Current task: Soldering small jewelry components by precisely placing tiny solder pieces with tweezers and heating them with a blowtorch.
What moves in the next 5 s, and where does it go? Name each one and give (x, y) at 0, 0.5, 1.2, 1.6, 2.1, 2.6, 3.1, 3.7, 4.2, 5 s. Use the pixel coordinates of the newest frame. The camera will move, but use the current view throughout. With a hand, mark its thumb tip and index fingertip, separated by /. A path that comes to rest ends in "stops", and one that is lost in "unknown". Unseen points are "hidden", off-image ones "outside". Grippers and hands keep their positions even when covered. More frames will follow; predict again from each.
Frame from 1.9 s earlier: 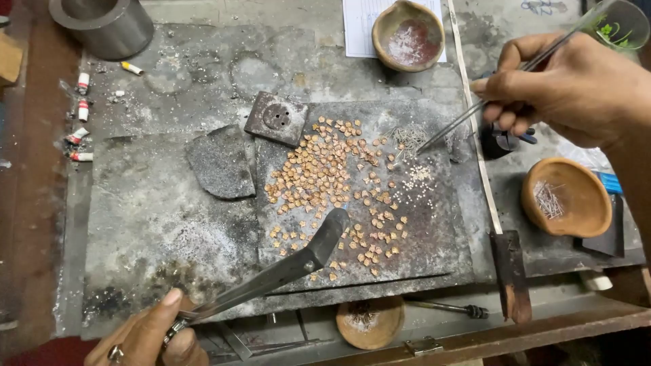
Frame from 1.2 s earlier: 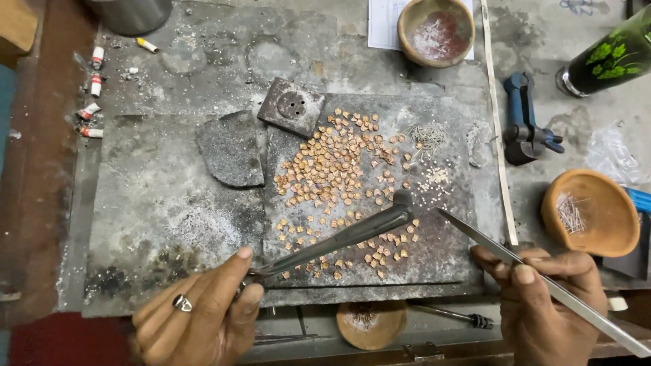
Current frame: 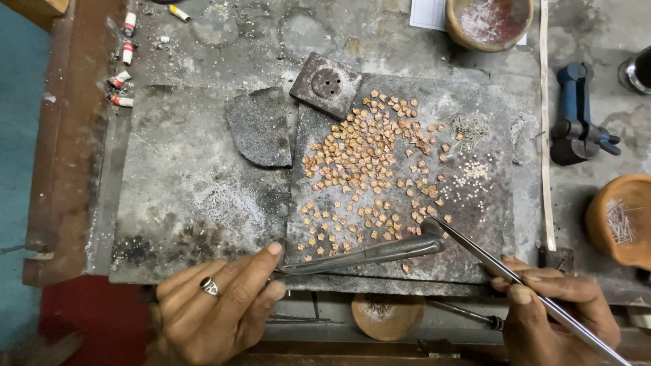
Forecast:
metal blowtorch: (364, 257) (362, 256) (363, 255) (360, 259) (360, 272) (372, 278) (371, 273) (373, 272) (373, 271) (367, 270)
long steel tweezers: (529, 290) (530, 291) (528, 289) (526, 289) (525, 303) stops
left hand: (277, 288)/(275, 249) (279, 286)/(275, 247) (278, 287)/(276, 247) (274, 288)/(273, 250) (276, 299)/(272, 257) (287, 304)/(283, 259) (286, 301)/(286, 259) (288, 300)/(287, 259) (288, 299)/(285, 257) (277, 300)/(275, 256)
right hand: (520, 285)/(530, 287) (517, 283)/(532, 288) (515, 283)/(530, 288) (520, 287)/(535, 291) (534, 317)/(540, 305) (532, 313)/(538, 308) (526, 315)/(535, 310) stops

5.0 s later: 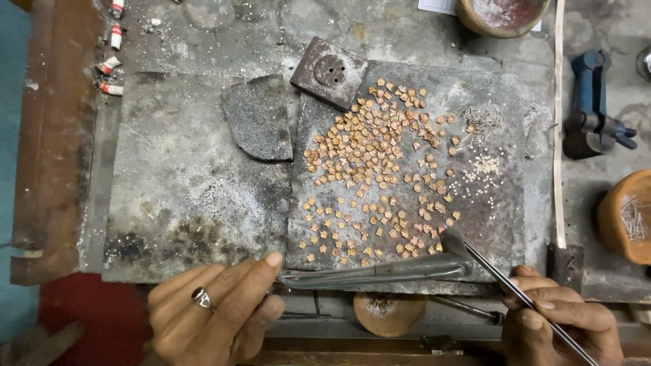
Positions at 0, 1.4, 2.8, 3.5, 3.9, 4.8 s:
metal blowtorch: (374, 272) (386, 274) (346, 259) stops
long steel tweezers: (531, 304) (531, 302) (578, 281) (590, 192) (598, 195) (591, 181)
left hand: (279, 304)/(277, 257) (295, 304)/(294, 258) (245, 299)/(242, 250) (238, 302)/(234, 255) (242, 302)/(234, 258) (244, 305)/(243, 256)
right hand: (532, 312)/(544, 312) (532, 312)/(546, 307) (571, 289)/(588, 271) (557, 185)/(576, 174) (572, 195)/(593, 184) (557, 181)/(573, 174)

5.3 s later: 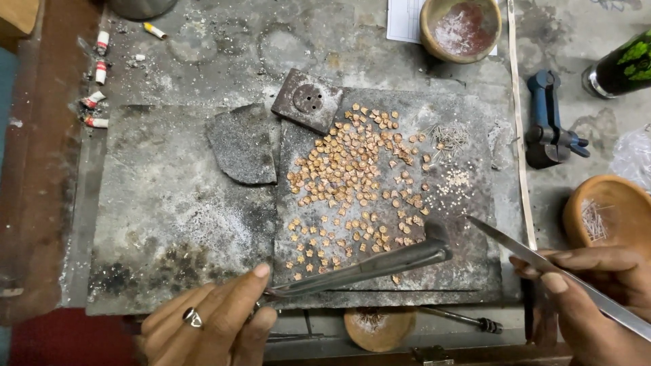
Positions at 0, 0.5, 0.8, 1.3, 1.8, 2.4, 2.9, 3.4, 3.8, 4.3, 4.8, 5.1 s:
metal blowtorch: (361, 270) (388, 252) (392, 251) (391, 250) (393, 251) (337, 264) (334, 310) (336, 305) (337, 300) (338, 303) (339, 303) (316, 289)
long steel tweezers: (561, 278) (552, 280) (553, 279) (551, 277) (551, 275) (520, 300) (499, 315) stops
left hand: (267, 316)/(265, 270) (306, 294)/(302, 254) (307, 295)/(306, 254) (309, 296)/(307, 251) (313, 296)/(309, 256) (226, 317)/(216, 272) (240, 337)/(240, 289) (242, 332)/(240, 286) (249, 329)/(248, 281) (251, 329)/(247, 283) (250, 330)/(248, 284) (201, 323)/(196, 278)
right hand: (550, 272)/(567, 265) (519, 267)/(534, 259) (521, 261)/(535, 259) (521, 260)/(535, 258) (522, 262)/(535, 258) (520, 312)/(530, 296) (489, 315)/(496, 308) stops

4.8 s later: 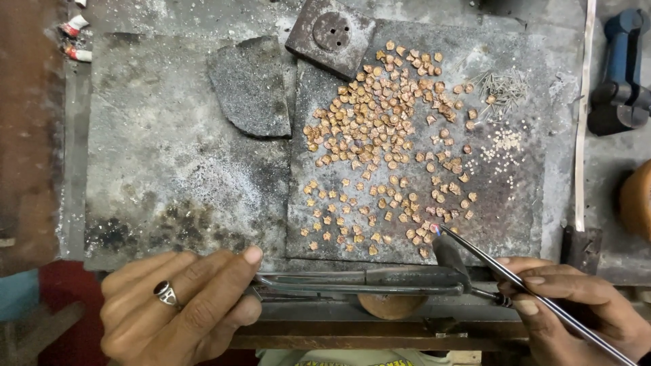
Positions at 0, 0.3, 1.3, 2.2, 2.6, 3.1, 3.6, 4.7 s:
metal blowtorch: (364, 280) (335, 259) (326, 261) (331, 254) (330, 259) stops
long steel tweezers: (535, 296) (537, 297) (562, 285) (575, 298) (544, 309) (562, 311) (567, 298) (576, 262)
left hand: (259, 304)/(257, 252) (205, 291)/(197, 241) (194, 286)/(180, 239) (192, 297)/(180, 243) (192, 306)/(180, 251) (187, 315)/(179, 254) (197, 307)/(183, 250) (195, 313)/(187, 253)
right hand: (522, 298)/(530, 288) (523, 297)/(532, 289) (549, 280)/(559, 271) (579, 305)/(591, 294) (518, 307)/(539, 294) (550, 322)/(555, 291) (572, 327)/(579, 309) (552, 264)/(565, 241)

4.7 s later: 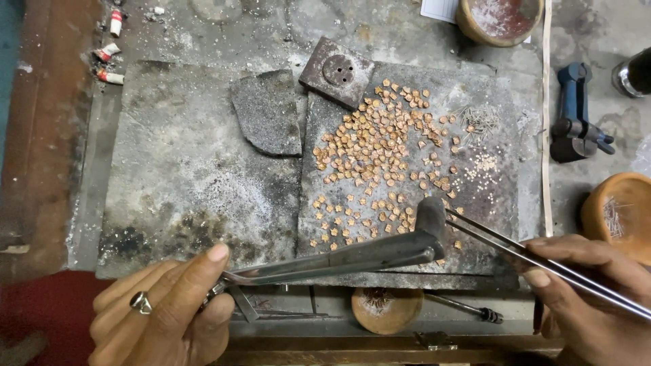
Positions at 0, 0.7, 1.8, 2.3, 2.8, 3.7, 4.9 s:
long steel tweezers: (549, 266) (543, 289) (543, 263) (539, 268) (535, 270) (534, 282) (552, 249)
left hand: (226, 304)/(218, 251) (224, 301)/(217, 248) (228, 301)/(218, 250) (230, 303)/(218, 251) (230, 300)/(216, 250) (227, 300)/(216, 250) (222, 288)/(214, 240)
right hand: (529, 269)/(539, 249) (513, 286)/(514, 263) (539, 270)/(542, 254) (541, 273)/(523, 257) (552, 284)/(544, 263) (548, 291)/(537, 276) (556, 256)/(557, 242)

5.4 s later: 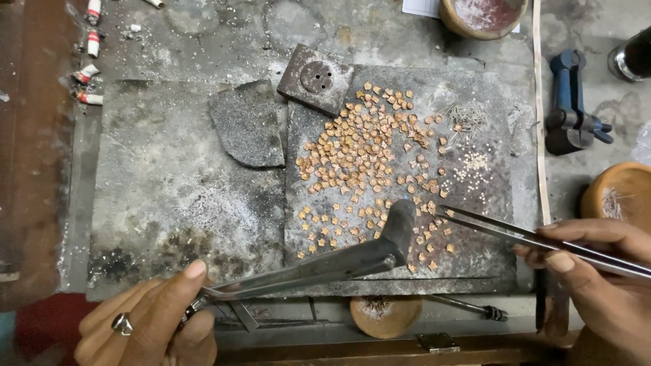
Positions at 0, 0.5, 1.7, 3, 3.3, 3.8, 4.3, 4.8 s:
metal blowtorch: (315, 271) (308, 268) (318, 272) (319, 271) (318, 271) (319, 271) (320, 268) (306, 256)
long steel tweezers: (546, 243) (558, 261) (562, 258) (551, 265) (551, 261) (546, 260) (539, 276) (502, 317)
left hand: (208, 318)/(196, 265) (203, 317)/(190, 266) (209, 320)/(198, 268) (207, 323)/(191, 269) (208, 321)/(193, 267) (207, 318)/(192, 268) (200, 322)/(187, 272) (192, 314)/(179, 266)
right hand: (554, 252)/(550, 234) (581, 285)/(571, 270) (596, 287)/(585, 256) (560, 281)/(558, 261) (570, 272)/(569, 257) (558, 271)/(555, 254) (584, 299)/(565, 276) (494, 325)/(491, 306)

